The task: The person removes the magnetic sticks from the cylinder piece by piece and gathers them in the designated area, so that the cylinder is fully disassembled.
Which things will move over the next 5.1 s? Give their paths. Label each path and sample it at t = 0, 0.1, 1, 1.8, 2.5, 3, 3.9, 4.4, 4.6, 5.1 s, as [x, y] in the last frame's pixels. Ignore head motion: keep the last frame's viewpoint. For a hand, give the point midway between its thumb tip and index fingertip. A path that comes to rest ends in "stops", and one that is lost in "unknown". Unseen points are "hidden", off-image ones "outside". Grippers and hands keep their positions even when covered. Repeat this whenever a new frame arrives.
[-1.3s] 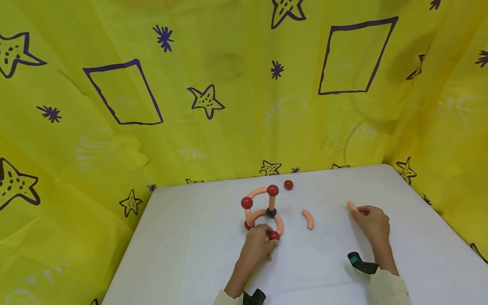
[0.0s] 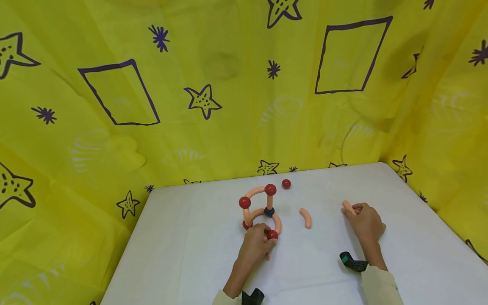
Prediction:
curved peach magnetic stick: [247, 216] [247, 216] [247, 216] hidden hidden hidden [259, 223] stops
curved peach magnetic stick: [255, 191] [255, 191] [255, 191] [255, 191] [253, 190] [249, 190] [247, 196] stops
red magnetic ball: [270, 189] [270, 189] [270, 189] [270, 189] [267, 188] [262, 186] [256, 188] [252, 187] stops
left hand: [278, 238] [278, 238] [278, 235] [253, 206] [252, 206] [252, 208] [258, 217] stops
right hand: [354, 210] [355, 210] [329, 193] [273, 230] [272, 226] [274, 223] [277, 219] [277, 217] [277, 216] [269, 209]

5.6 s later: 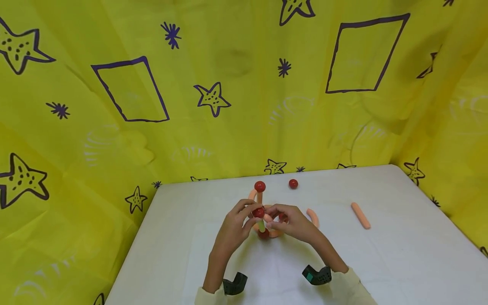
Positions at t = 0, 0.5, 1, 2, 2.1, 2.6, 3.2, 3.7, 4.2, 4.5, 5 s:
curved peach magnetic stick: [268, 220] [270, 217] [267, 218] [270, 216] [271, 216] [277, 214] [294, 210] [319, 210] [323, 217] stops
right hand: [270, 221] [270, 215] [266, 216] [269, 215] [270, 214] [276, 209] [293, 204] [320, 203] [326, 212] stops

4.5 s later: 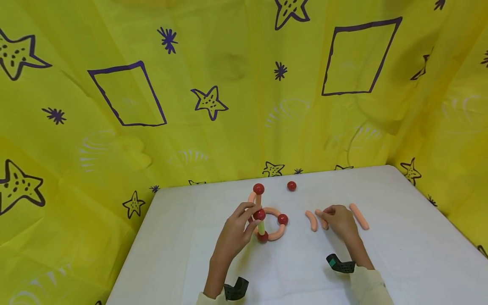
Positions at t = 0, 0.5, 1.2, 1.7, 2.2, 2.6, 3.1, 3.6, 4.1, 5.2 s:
red magnetic ball: [258, 189] [258, 189] [258, 189] [258, 189] [258, 189] [258, 189] [258, 189] [253, 191] [252, 195] [252, 197]
right hand: [326, 215] [325, 216] [326, 212] [302, 209] [282, 224] [275, 231] [273, 239] [275, 238] [280, 238] [275, 216]

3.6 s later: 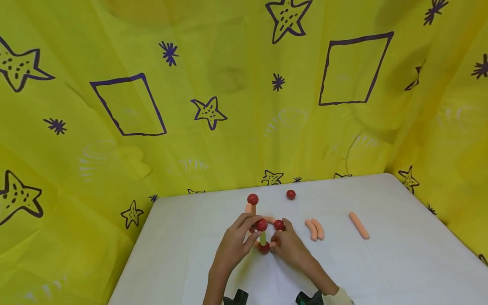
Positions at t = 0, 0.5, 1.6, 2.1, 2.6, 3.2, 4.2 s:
right hand: [275, 247] [279, 246] [274, 224] [271, 227] stops

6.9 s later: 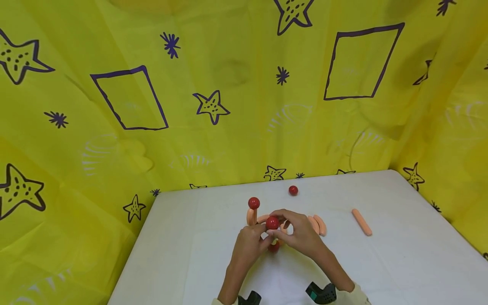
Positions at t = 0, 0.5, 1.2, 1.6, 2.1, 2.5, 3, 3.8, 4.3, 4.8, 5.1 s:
curved peach magnetic stick: [249, 217] [249, 217] [249, 217] [249, 217] [251, 215] [251, 215] [251, 217] [227, 228] [217, 240] stops
left hand: [276, 234] [276, 234] [260, 228] [251, 216] [256, 218] [256, 218] [255, 220] [231, 226] [220, 236] stops
right hand: [273, 226] [273, 225] [272, 222] [278, 204] [261, 202] stops

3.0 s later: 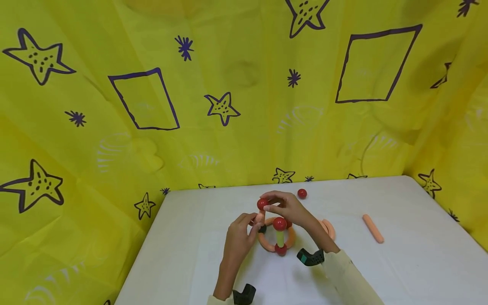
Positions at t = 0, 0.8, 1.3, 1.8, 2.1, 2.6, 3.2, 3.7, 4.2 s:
curved peach magnetic stick: [259, 219] [235, 229] [224, 240] stops
left hand: [263, 222] [239, 227] [228, 237] [225, 237] [226, 236] [247, 224] [265, 217] stops

